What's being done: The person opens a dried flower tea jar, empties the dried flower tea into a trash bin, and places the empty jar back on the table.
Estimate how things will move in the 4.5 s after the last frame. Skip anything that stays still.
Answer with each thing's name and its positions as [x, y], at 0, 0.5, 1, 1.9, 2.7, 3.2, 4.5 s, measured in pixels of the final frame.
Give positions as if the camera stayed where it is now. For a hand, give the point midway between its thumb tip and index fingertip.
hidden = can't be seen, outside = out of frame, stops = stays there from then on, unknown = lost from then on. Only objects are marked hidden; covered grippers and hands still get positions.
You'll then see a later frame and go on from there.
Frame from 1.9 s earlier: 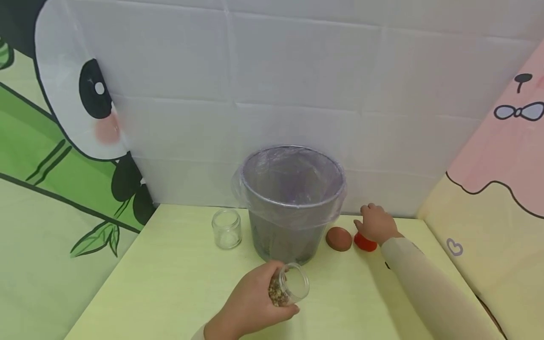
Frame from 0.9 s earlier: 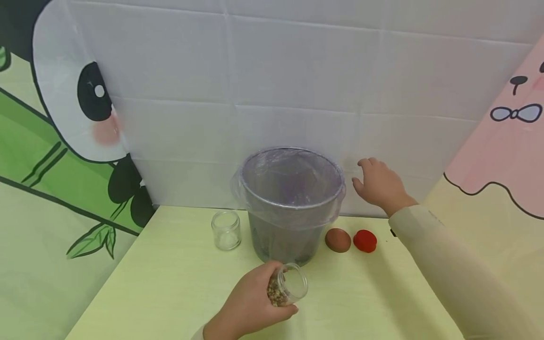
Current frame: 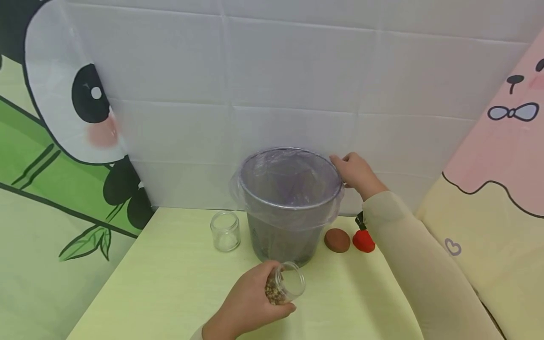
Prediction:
clear tea jar: [285, 283] [286, 284] [284, 284] [276, 277] [268, 281] [252, 248] [230, 155]
dried flower tea: [274, 290] [274, 290] [274, 291] [265, 282] [258, 284] [242, 252] hidden
left hand: [282, 289] [282, 289] [281, 288] [273, 281] [264, 282] [248, 252] [226, 164]

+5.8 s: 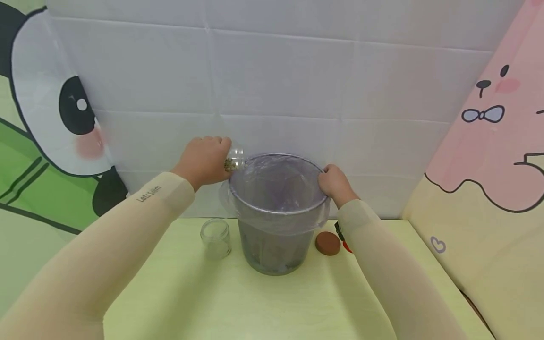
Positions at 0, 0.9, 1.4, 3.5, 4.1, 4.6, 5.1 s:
clear tea jar: [228, 160] [225, 160] [226, 158] [242, 162] [235, 161] [218, 157] [209, 150]
dried flower tea: [230, 164] [232, 168] [239, 176] hidden hidden hidden hidden
left hand: [221, 163] [218, 156] [222, 151] [241, 147] [228, 149] [209, 156] [201, 151]

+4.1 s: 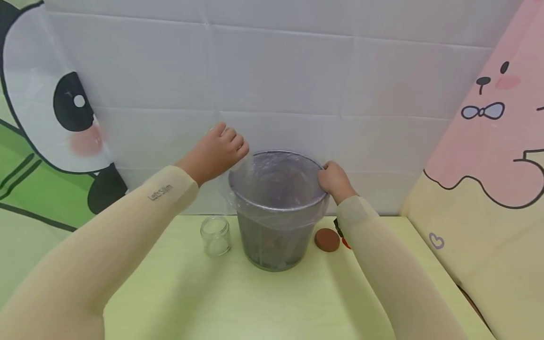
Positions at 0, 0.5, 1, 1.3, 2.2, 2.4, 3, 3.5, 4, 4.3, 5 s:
clear tea jar: [235, 159] [218, 154] [208, 147] [204, 145] [170, 169] [166, 172] [162, 192] [158, 206] [160, 214] [163, 219] [167, 228]
left hand: [227, 146] [208, 153] [200, 148] [199, 152] [174, 168] [170, 170] [164, 186] [159, 197] [160, 206] [161, 210] [165, 219]

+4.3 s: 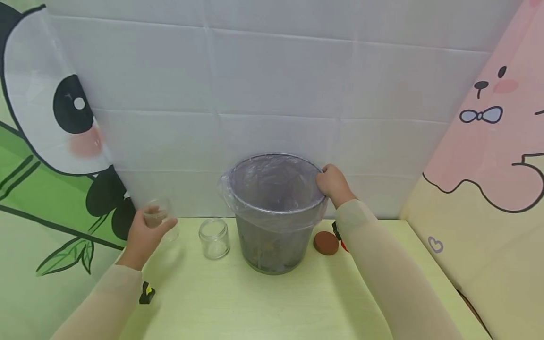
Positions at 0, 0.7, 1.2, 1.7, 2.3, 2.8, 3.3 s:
clear tea jar: [161, 221] [165, 231] [164, 236] [165, 237] stops
left hand: [159, 212] [163, 221] [163, 226] [164, 228] [166, 234] [160, 237] unknown

